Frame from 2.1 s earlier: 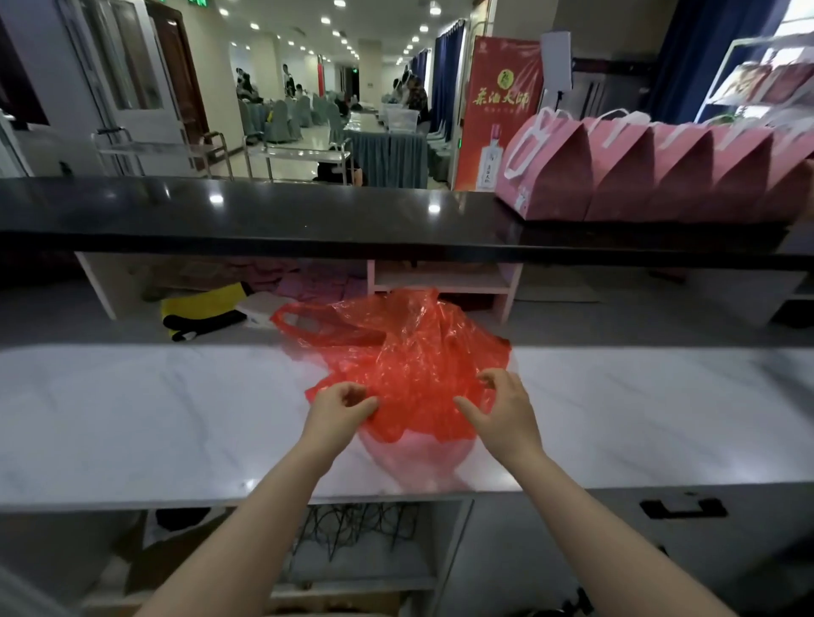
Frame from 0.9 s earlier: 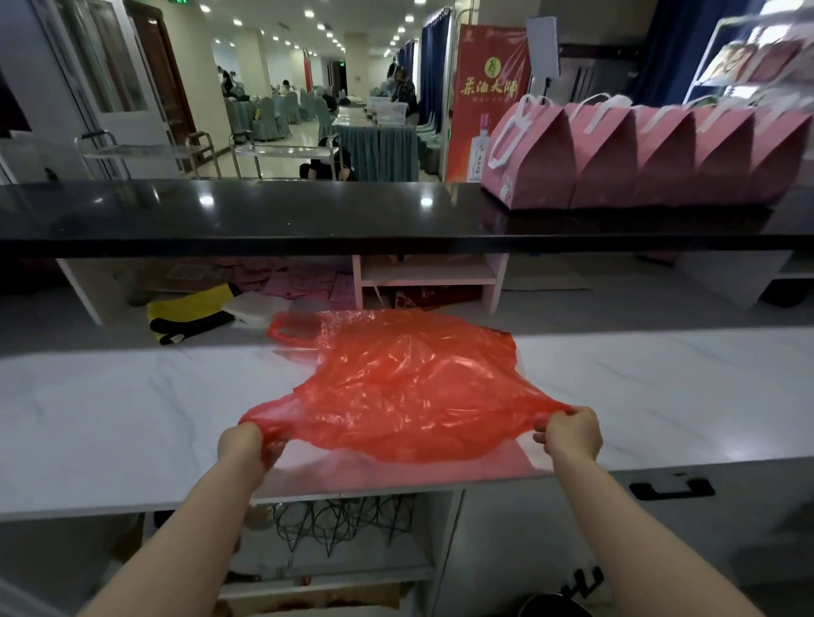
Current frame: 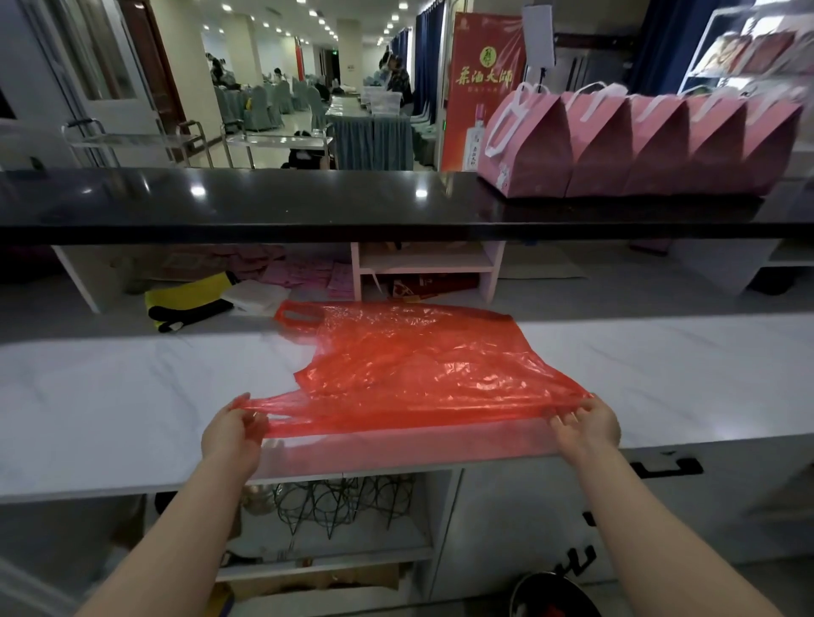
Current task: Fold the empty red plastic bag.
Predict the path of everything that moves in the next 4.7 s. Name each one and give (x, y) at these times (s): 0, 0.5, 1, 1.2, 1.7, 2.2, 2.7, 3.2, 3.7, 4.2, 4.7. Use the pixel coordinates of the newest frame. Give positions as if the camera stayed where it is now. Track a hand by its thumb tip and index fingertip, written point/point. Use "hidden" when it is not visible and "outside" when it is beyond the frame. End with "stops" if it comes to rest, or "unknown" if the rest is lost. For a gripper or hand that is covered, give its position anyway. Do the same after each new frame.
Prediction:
red plastic bag with handles: (410, 369) (416, 382) (416, 391) (418, 389) (421, 384) (421, 392) (410, 385) (401, 371) (404, 353) (434, 317) (436, 315)
folded red plastic bag: hidden (323, 383) (323, 383) (323, 383) (323, 383) (323, 383) (323, 383) (323, 383) (323, 383) (367, 357) (363, 351)
left hand: (250, 423)/(250, 394) (244, 440)/(242, 417) (261, 437)/(270, 409) (293, 428)/(304, 397) (363, 473)/(356, 412) (328, 470)/(338, 434) (295, 443)/(308, 432) (259, 401)/(273, 386) (295, 388)/(288, 378) (333, 357)/(330, 381) (354, 320)/(353, 315)
right hand: (569, 407)/(571, 389) (566, 427)/(588, 417) (552, 453)/(548, 440) (545, 441)/(538, 431) (553, 476)/(523, 417) (570, 484)/(544, 448) (545, 451)/(543, 435) (535, 432)/(532, 425) (548, 345)/(543, 353) (559, 302)/(552, 310) (558, 305)/(550, 311)

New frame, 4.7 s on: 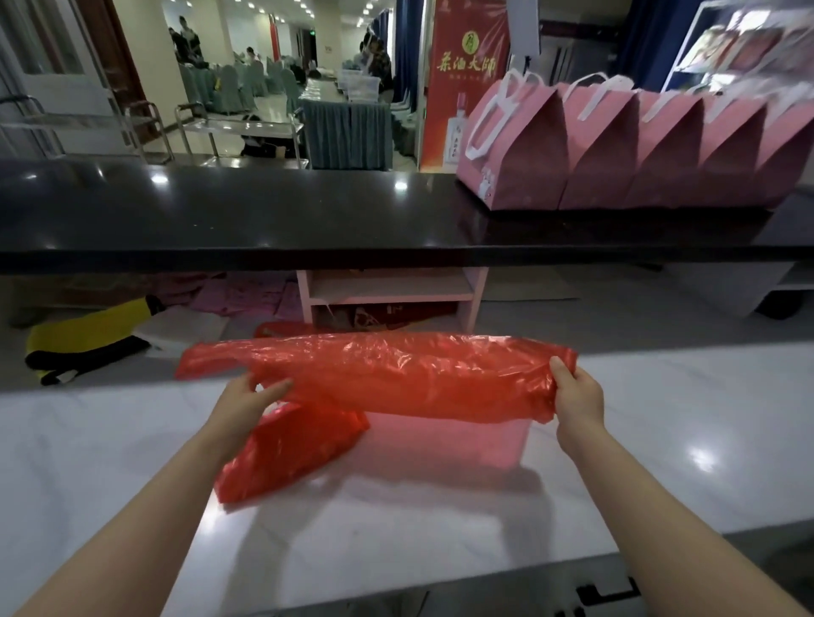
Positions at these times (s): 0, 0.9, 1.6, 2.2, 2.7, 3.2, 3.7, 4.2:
red plastic bag with handles: (401, 373) (378, 382) (379, 398) (382, 413) (382, 409) (385, 427) (391, 422) (392, 407)
left hand: (292, 380)/(291, 373) (259, 369)/(254, 393) (272, 395)/(262, 408) (290, 411)/(238, 358) (361, 376)/(356, 337) (358, 414)/(351, 375) (340, 398)/(335, 368) (336, 394)/(323, 365)
right hand: (555, 358)/(545, 367) (509, 371)/(503, 381) (518, 399)/(511, 425) (517, 426)/(540, 417) (424, 399)/(447, 362) (414, 436)/(439, 396) (460, 420)/(476, 393) (443, 402)/(461, 371)

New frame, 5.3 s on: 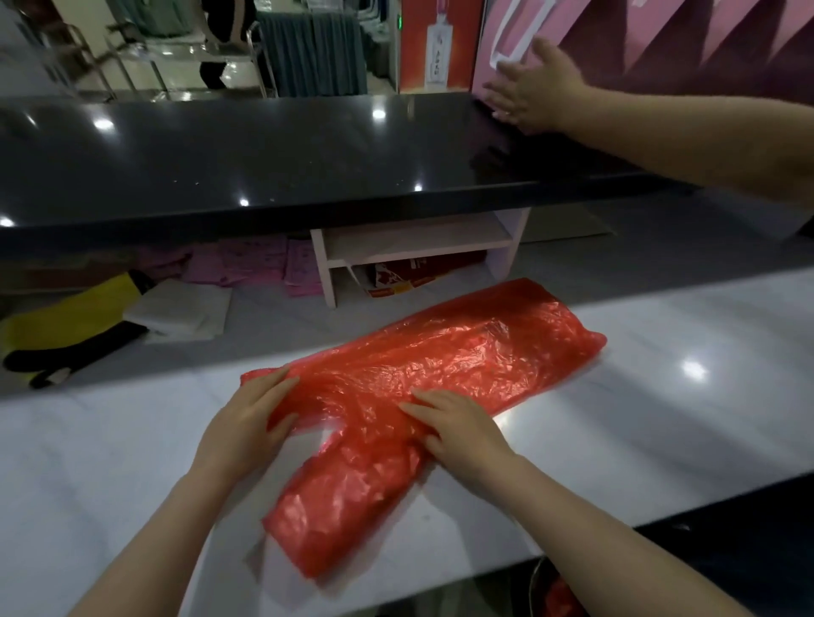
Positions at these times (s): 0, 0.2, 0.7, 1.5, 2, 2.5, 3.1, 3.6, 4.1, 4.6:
red plastic bag with handles: (439, 356) (455, 350) (488, 338) (530, 356) (545, 372) (547, 371) (557, 366) (565, 382) (544, 393) (528, 384)
left hand: (289, 424)/(292, 381) (267, 366)/(274, 343) (358, 384)/(347, 324) (467, 386)/(475, 389) (476, 414)/(464, 357) (523, 421)/(525, 378) (493, 394)/(531, 368) (498, 420)/(515, 406) (500, 416)/(475, 391) (535, 450)/(540, 409)
right hand: (413, 431)/(401, 394) (446, 384)/(433, 383) (508, 371)/(492, 368) (567, 403)/(566, 402) (569, 455)/(581, 404) (563, 443)/(560, 424) (601, 450)/(594, 452) (596, 480)/(610, 450) (589, 447)/(613, 477) (551, 459)/(550, 413)

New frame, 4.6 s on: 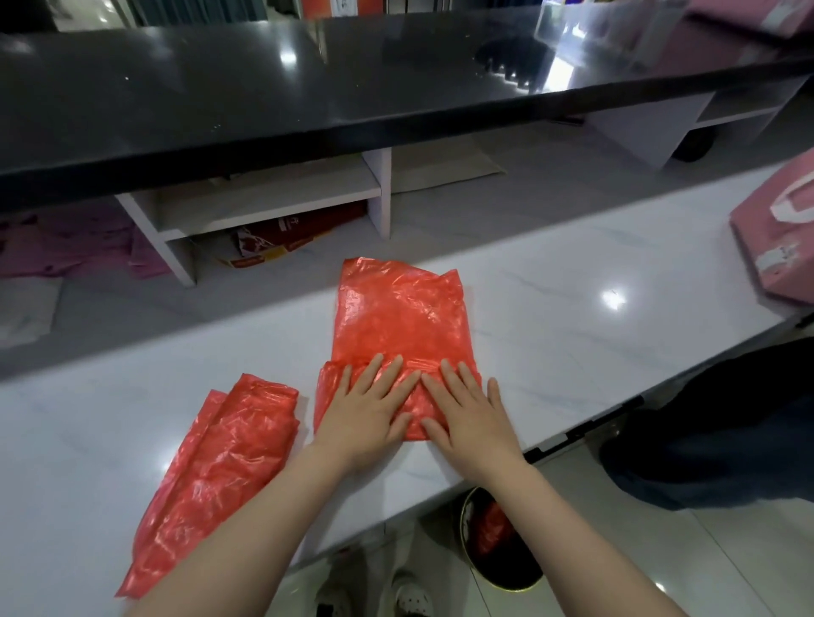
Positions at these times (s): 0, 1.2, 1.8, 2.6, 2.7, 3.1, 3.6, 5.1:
red plastic bag with handles: (399, 341) (397, 363) (392, 359) (394, 367) (396, 366) (397, 364) (399, 363) (409, 381)
left hand: (408, 406)/(414, 364) (350, 383)/(345, 358) (410, 413)/(405, 358) (393, 379)/(395, 359) (398, 373)/(395, 343) (399, 371)/(390, 326) (403, 368)/(392, 326) (408, 403)/(404, 363)
right hand: (422, 413)/(425, 366) (457, 389)/(465, 371) (429, 394)/(412, 339) (415, 376)/(414, 350) (408, 368)/(404, 349) (405, 364)/(401, 320) (405, 362)/(402, 322) (408, 342)/(410, 314)

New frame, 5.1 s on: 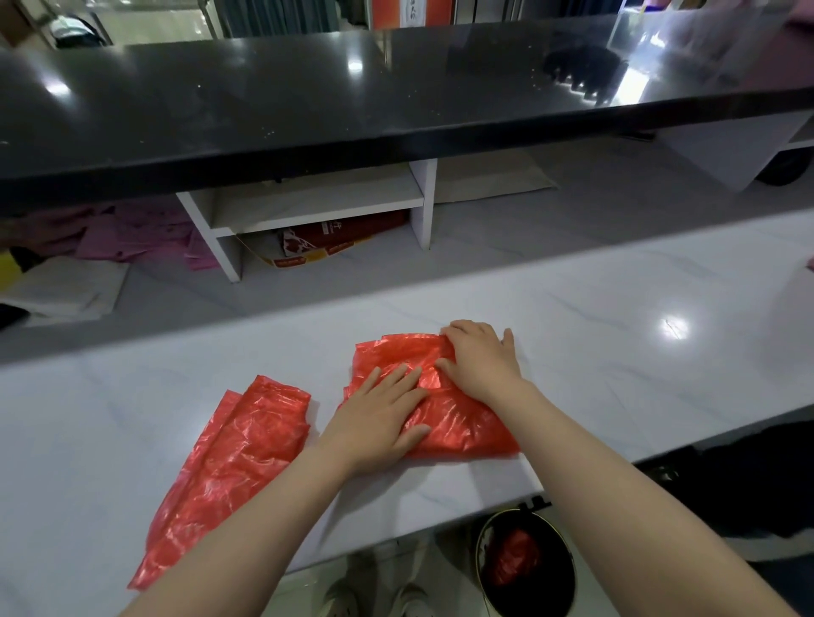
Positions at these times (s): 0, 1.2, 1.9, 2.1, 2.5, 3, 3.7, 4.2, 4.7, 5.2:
red plastic bag with handles: (432, 397) (419, 418) (426, 411) (428, 409) (378, 350) (234, 385) (237, 468) (243, 468) (243, 474) (285, 475)
folded red plastic bag: (226, 468) (226, 468) (226, 468) (226, 468) (226, 468) (226, 468) (226, 468) (226, 468) (226, 468) (255, 537)
left hand: (429, 421)/(429, 379) (406, 407)/(422, 394) (423, 438)/(424, 380) (412, 442)/(425, 385) (335, 343)/(343, 327) (188, 389)/(181, 360) (263, 466)/(208, 424) (254, 467)/(206, 427) (257, 468)/(207, 427) (297, 498)/(262, 432)
right hand: (436, 356)/(442, 328) (460, 422)/(447, 403) (456, 444)/(446, 398) (462, 429)/(449, 400) (423, 383)/(416, 345) (292, 317)/(294, 302) (228, 408)/(211, 371) (238, 425)/(215, 400) (240, 429)/(221, 406) (284, 460)/(280, 400)

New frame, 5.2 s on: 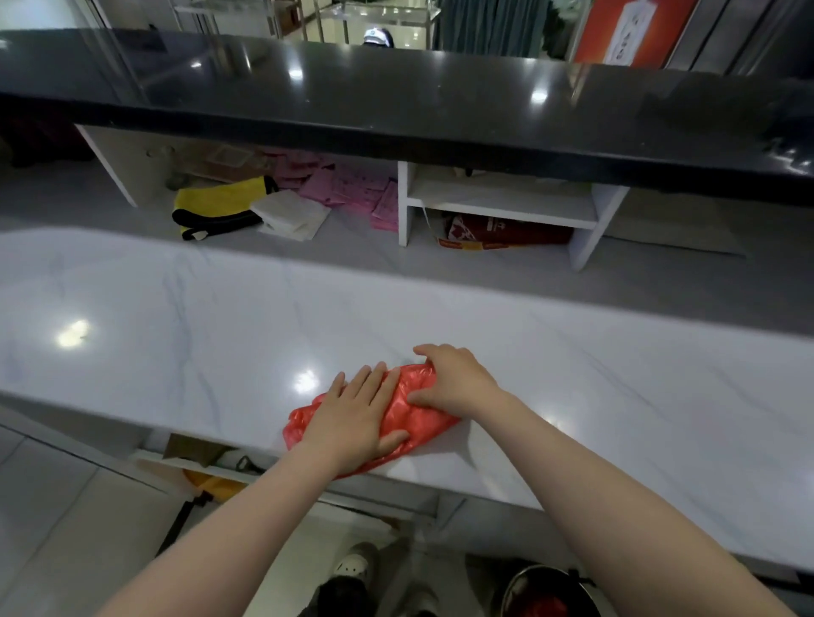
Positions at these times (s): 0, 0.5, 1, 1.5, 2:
red plastic bag with handles: (401, 407) (440, 470) outside outside outside
folded red plastic bag: (369, 439) (436, 557) outside outside outside
left hand: (405, 428)/(394, 366) (446, 486)/(451, 411) outside/(442, 615) outside outside
right hand: (406, 394)/(414, 348) (455, 463)/(470, 438) outside outside outside

